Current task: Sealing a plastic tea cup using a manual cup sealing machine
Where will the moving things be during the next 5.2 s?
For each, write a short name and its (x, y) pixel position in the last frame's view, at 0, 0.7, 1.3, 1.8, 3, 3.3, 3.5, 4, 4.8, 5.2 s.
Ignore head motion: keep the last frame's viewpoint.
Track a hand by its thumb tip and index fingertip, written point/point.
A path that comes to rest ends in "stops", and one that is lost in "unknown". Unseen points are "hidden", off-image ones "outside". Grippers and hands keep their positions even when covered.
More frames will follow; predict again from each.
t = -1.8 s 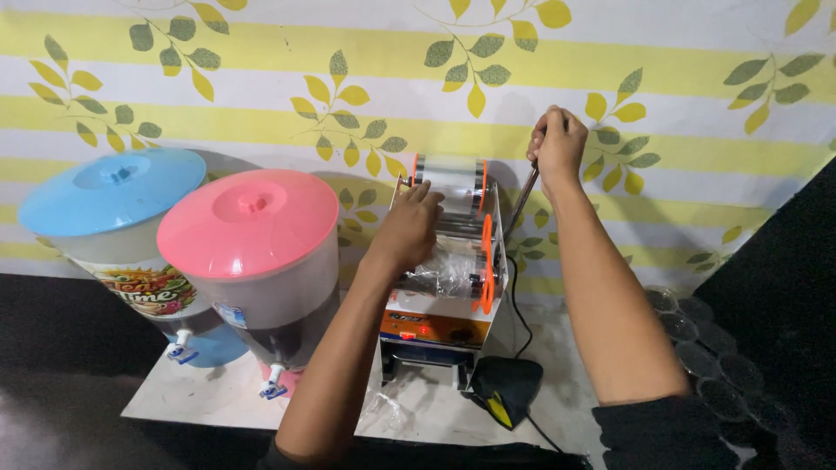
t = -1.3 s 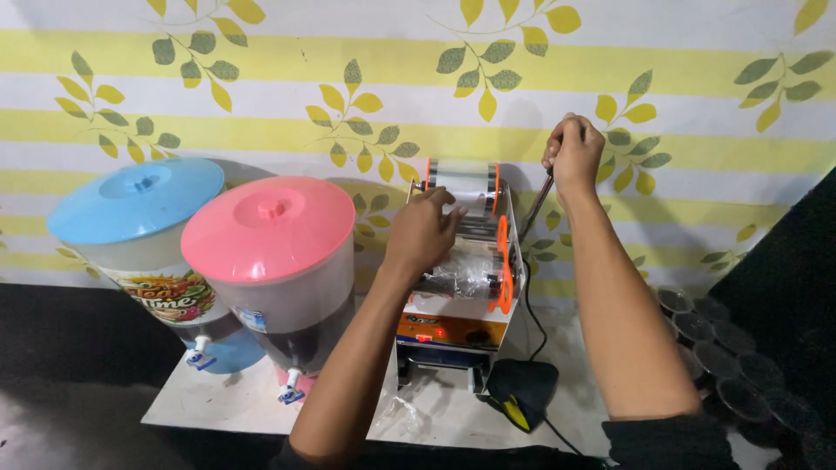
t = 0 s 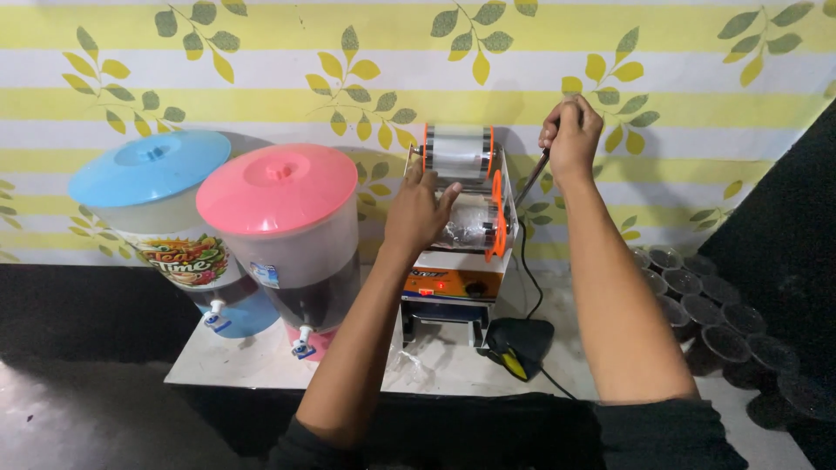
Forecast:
metal sealer lever with black grip: (541, 164) (537, 169) (537, 175) (536, 181) (539, 210) (539, 220) (541, 228) (541, 252) (534, 299) (538, 311)
left hand: (462, 188)/(436, 178) (449, 190)/(429, 176) (437, 188)/(429, 179) (439, 187)/(424, 167) (437, 192)/(423, 172) (438, 195)/(421, 173) (438, 195)/(422, 175) (433, 196)/(423, 177) (433, 196)/(422, 177) (432, 193)/(425, 187)
right hand: (560, 105)/(551, 118) (557, 113)/(549, 130) (561, 113)/(551, 137) (562, 126)/(552, 146) (564, 166)/(555, 191) (568, 180)/(558, 203) (568, 193)/(555, 217) (564, 240)/(553, 266) (561, 303)/(546, 334) (559, 323)/(548, 349)

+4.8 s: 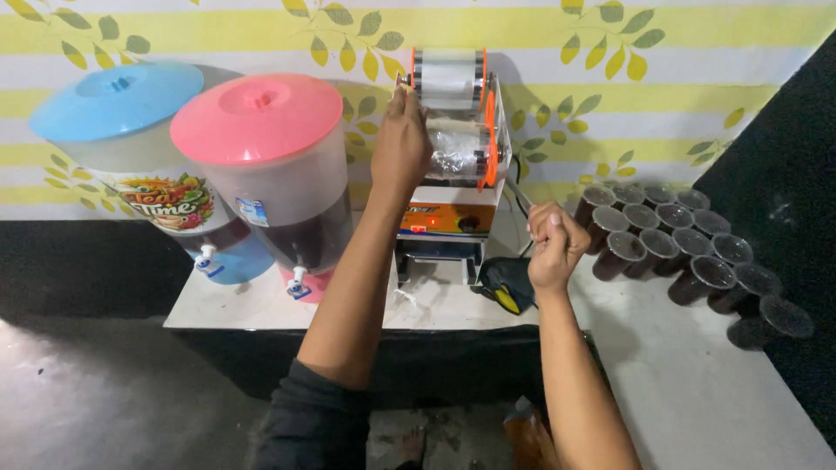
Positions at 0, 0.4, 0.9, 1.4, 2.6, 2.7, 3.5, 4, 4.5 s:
left hand: (426, 112)/(414, 94) (425, 110)/(418, 104) (430, 111)/(419, 90) (427, 112)/(416, 87) (430, 116)/(419, 94) (430, 116)/(420, 97) (433, 120)/(418, 99) (433, 120)/(416, 99) (431, 118)/(408, 72)
right hand: (556, 211)/(540, 245) (553, 231)/(542, 258) stops

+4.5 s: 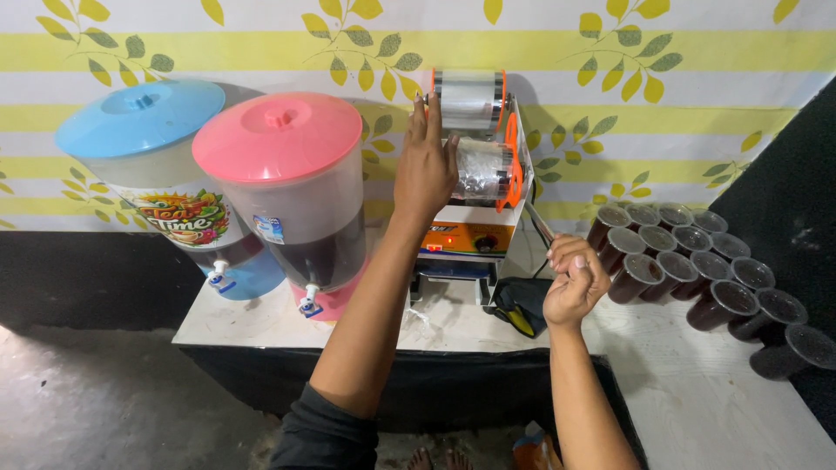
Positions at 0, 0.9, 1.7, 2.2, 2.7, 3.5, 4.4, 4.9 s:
left hand: (454, 138)/(433, 92) (455, 137)/(437, 110) (457, 138)/(439, 114) stops

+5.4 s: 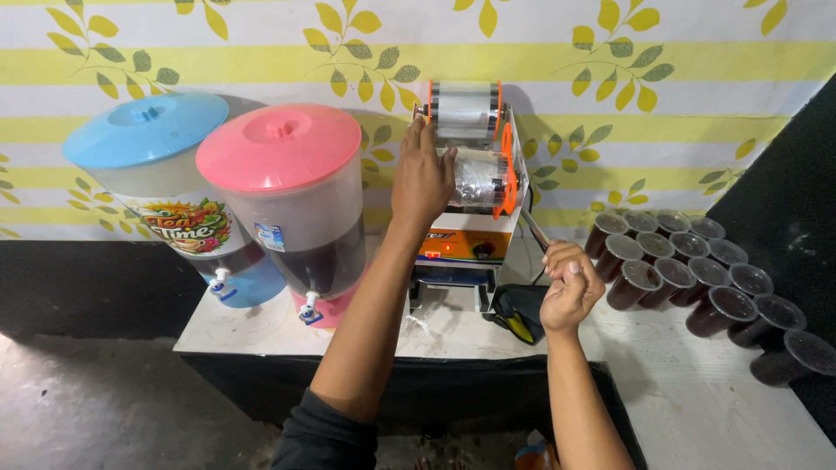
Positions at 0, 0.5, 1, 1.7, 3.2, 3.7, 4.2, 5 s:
metal sealer lever with black grip: (542, 240) (542, 240) (542, 240) (542, 238) (546, 174) (547, 118) (549, 100) (545, 89)
left hand: (454, 151)/(435, 127) (456, 152)/(435, 126) (456, 150)/(434, 125) (455, 151)/(433, 127) (449, 139)/(426, 110) (456, 141)/(429, 112) (460, 140)/(432, 106) (485, 130)/(450, 97)
right hand: (573, 260)/(552, 282) (574, 260)/(551, 282) (573, 259)/(552, 282) (574, 259)/(552, 284) (577, 138)/(563, 172) (575, 47)/(556, 72) outside/(585, 38) (560, 11)/(572, 12)

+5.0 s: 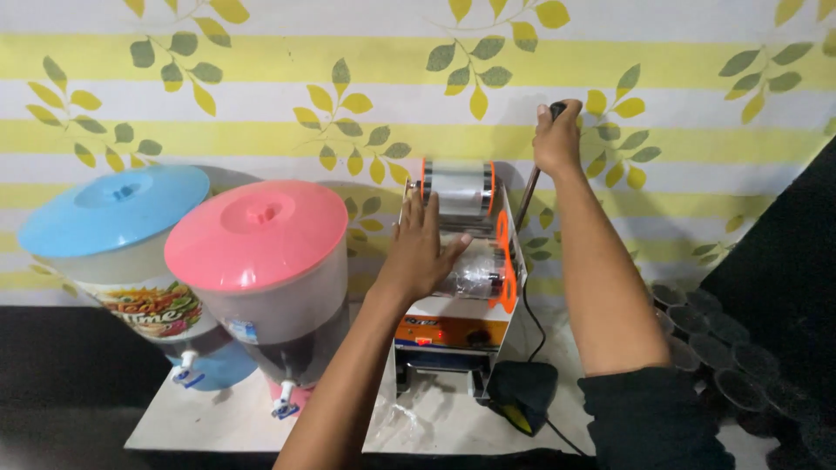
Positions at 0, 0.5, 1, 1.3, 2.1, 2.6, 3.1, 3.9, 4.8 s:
metal sealer lever with black grip: (534, 176) (533, 164) (527, 165) (482, 277) stops
left hand: (473, 239)/(434, 198) (478, 235)/(444, 194) (469, 229)/(440, 192) (469, 219)/(440, 179) (459, 331)/(456, 284) (443, 393)/(450, 362) (436, 414)/(442, 386) (419, 381)/(418, 371) (396, 377)/(405, 374)
right hand: (547, 105)/(559, 105) (540, 101)/(551, 102) (526, 135)/(559, 107) (500, 171)/(512, 144) (483, 345)/(479, 347) (460, 398)/(461, 397) (450, 412)/(452, 397) (448, 400)/(458, 372) (439, 394)/(446, 375)

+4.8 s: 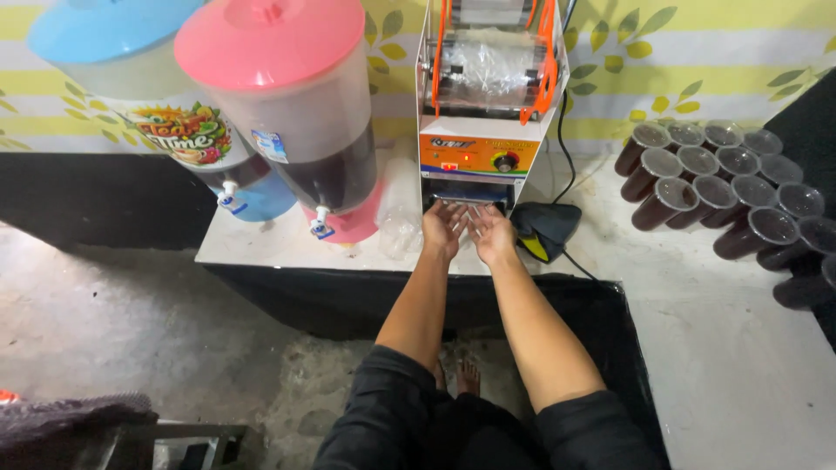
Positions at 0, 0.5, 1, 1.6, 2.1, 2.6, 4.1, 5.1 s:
sliding metal cup tray: (468, 195) (469, 198) (468, 207) (468, 216) (469, 223) (469, 230) (466, 234) (464, 239)
plastic cup of dark tea: hidden hidden (469, 186) (470, 193) (471, 201) (472, 208) (470, 209) (465, 212)
left hand: (440, 195)/(448, 196) (434, 207)/(447, 205) (445, 217)/(449, 224) (443, 236)/(446, 232) (442, 248)/(444, 239) (444, 259)/(446, 250) (437, 271)/(423, 266) (434, 282)/(428, 277)
right hand: (480, 215)/(487, 200) (482, 225)/(484, 214) (487, 224)/(483, 232) (485, 237)/(487, 243) (485, 251)/(487, 252) (489, 261)/(494, 267) (473, 237)/(503, 215) (446, 224)/(482, 188)

